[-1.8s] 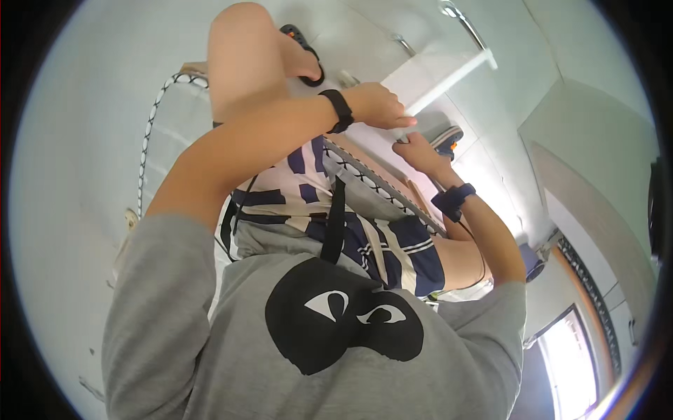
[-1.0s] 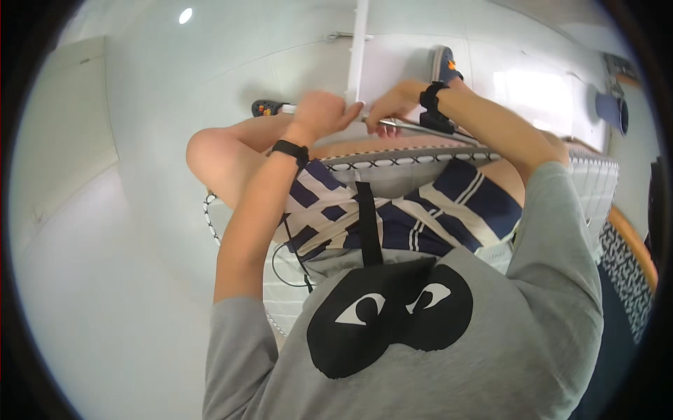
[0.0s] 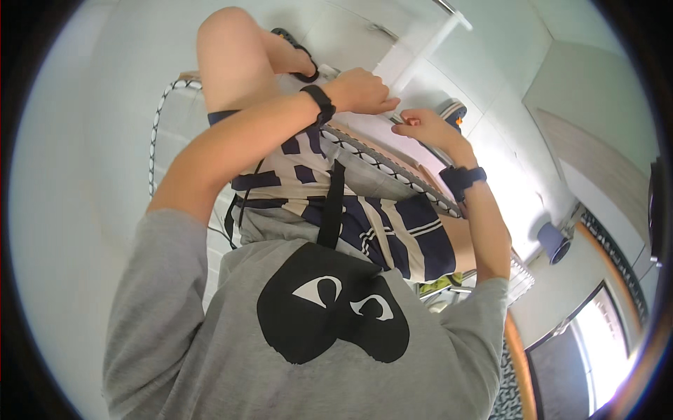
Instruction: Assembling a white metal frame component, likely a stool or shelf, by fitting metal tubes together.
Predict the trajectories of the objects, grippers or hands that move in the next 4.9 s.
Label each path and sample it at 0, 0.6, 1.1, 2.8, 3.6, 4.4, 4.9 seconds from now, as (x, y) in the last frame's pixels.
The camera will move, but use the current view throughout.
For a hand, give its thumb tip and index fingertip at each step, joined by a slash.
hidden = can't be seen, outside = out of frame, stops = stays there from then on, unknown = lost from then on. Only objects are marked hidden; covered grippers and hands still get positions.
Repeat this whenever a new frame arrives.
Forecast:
white shelf panel with caster legs: (415, 58) (417, 68) (407, 65) (439, 72) (414, 71) (441, 86) (468, 124)
long chrome tube: (433, 150) (424, 170) (435, 141) (355, 48) (319, 72) (348, 61) (415, 36)
left hand: (398, 102)/(367, 102) (396, 120)/(372, 114) (395, 101)/(368, 100) (403, 103)/(392, 84) (396, 115)/(372, 104) (382, 112)/(395, 99) (408, 97)/(409, 87)
right hand: (397, 132)/(408, 133) (382, 138)/(375, 130) (394, 121)/(396, 110) (408, 120)/(415, 122) (384, 137)/(391, 136) (401, 144)/(404, 141) (408, 150)/(420, 152)

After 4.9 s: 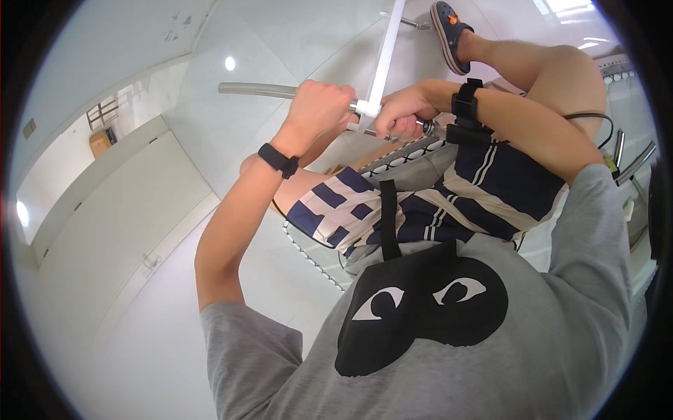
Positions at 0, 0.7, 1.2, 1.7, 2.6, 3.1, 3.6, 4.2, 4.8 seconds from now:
white shelf panel with caster legs: (386, 55) (323, 97) (324, 104) (369, 76) (336, 59) (383, 40) (353, 17) (363, 35) (349, 27)
long chrome tube: (284, 92) (299, 209) (309, 206) (272, 123) (309, 279) (289, 186) (490, 53) (612, 228) (612, 228)
left hand: (348, 104)/(336, 102) (343, 200)/(330, 196) (359, 195)/(336, 200) (341, 126)/(333, 123) (328, 270)/(316, 271) (278, 205)/(279, 201) (521, 183)/(512, 124) (387, 105)/(395, 89) (399, 95)/(387, 82)
right hand: (381, 136)/(394, 123) (376, 178)/(370, 171) (385, 180)/(382, 171) (377, 144)/(374, 137) (463, 50)/(467, 45) (432, 63)/(431, 57) (371, 102)/(372, 95) (389, 97)/(389, 93) (387, 39)/(398, 45)

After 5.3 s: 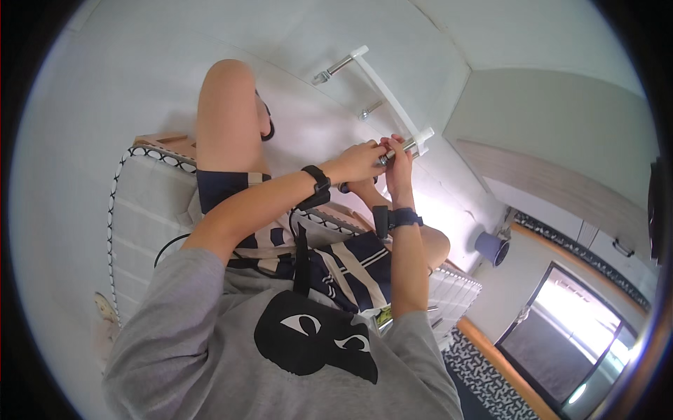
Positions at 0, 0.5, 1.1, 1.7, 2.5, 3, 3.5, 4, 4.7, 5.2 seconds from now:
white shelf panel with caster legs: (387, 100) (353, 104) (354, 106) (341, 121) (381, 130) (353, 125) (344, 113) (355, 123) stops
left hand: (384, 171)/(385, 152) (356, 125)/(344, 106) (329, 143)/(325, 145) (310, 161)/(302, 159) (369, 144)/(364, 140) (370, 83)/(366, 82) (338, 188)/(352, 165) (345, 182)/(343, 165) (348, 157)/(339, 147) (340, 151)/(332, 146)
right hand: (391, 141)/(391, 137) (380, 139)/(380, 138) (355, 176)/(365, 163) (324, 179)/(326, 172) (387, 165)/(396, 156) (350, 192)/(348, 184) (344, 184)/(348, 179) (346, 205)/(357, 202) (343, 190)/(346, 189) (343, 182)/(352, 177)

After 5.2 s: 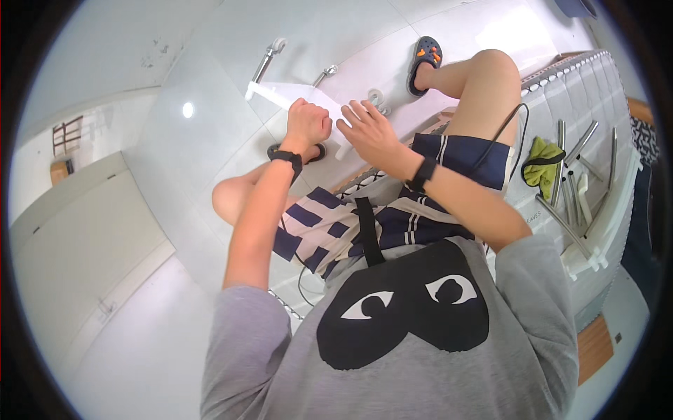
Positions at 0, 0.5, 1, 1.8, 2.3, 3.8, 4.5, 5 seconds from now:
white shelf panel with caster legs: (300, 102) (313, 124) (333, 118) (346, 113) (351, 118) stops
small caster wheel: hidden hidden hidden (282, 115) (287, 117) (283, 130) (281, 147) (282, 136)
left hand: (329, 118)/(323, 123) (336, 99)/(330, 98) (304, 147)/(309, 152) (293, 105)/(285, 100) (297, 113)/(295, 112) (293, 124)/(281, 120) (282, 132)/(292, 133) (292, 134)/(277, 130)
right hand: (353, 134)/(351, 124) (360, 105)/(376, 95) (352, 66)/(357, 54) (334, 93)/(313, 66) (336, 97)/(318, 68) (329, 102)/(308, 75) (323, 110)/(297, 88) (325, 107)/(302, 84)

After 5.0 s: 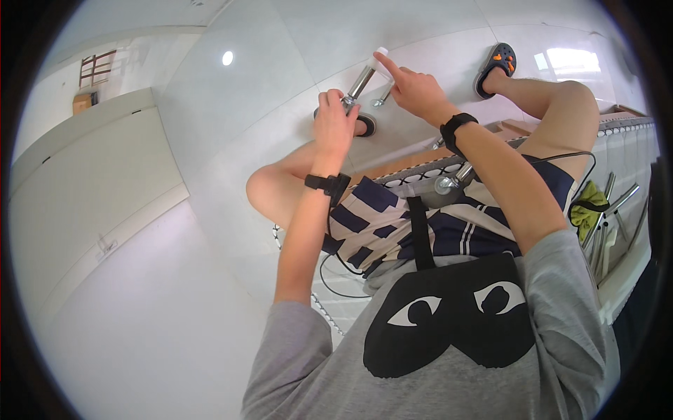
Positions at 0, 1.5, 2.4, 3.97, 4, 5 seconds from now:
white shelf panel with caster legs: (421, 107) (417, 113) (417, 113) (413, 115) stops
small caster wheel: (345, 105) (337, 112) (342, 111) (326, 127) (327, 125) (337, 119)
left hand: (357, 106)/(340, 97) (348, 106)/(338, 103) (352, 109)/(340, 103) (333, 113)/(334, 112) (334, 112)/(333, 110) (346, 118)/(331, 116)
right hand: (398, 86)/(379, 55) (393, 91)/(371, 60) (395, 89)/(374, 58) (386, 99)/(360, 69) stops

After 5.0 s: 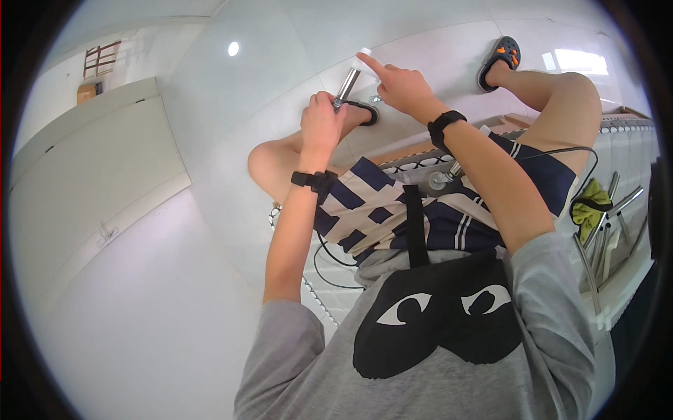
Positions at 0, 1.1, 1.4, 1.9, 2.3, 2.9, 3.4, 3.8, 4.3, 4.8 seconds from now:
left hand: (344, 105)/(330, 103) (329, 99)/(331, 106) (345, 102)/(330, 102) (337, 100)/(331, 99) (341, 102)/(339, 105) (343, 104)/(335, 99) (337, 105)/(329, 101) (343, 102)/(325, 87) (336, 100)/(334, 101) (341, 100)/(334, 95)

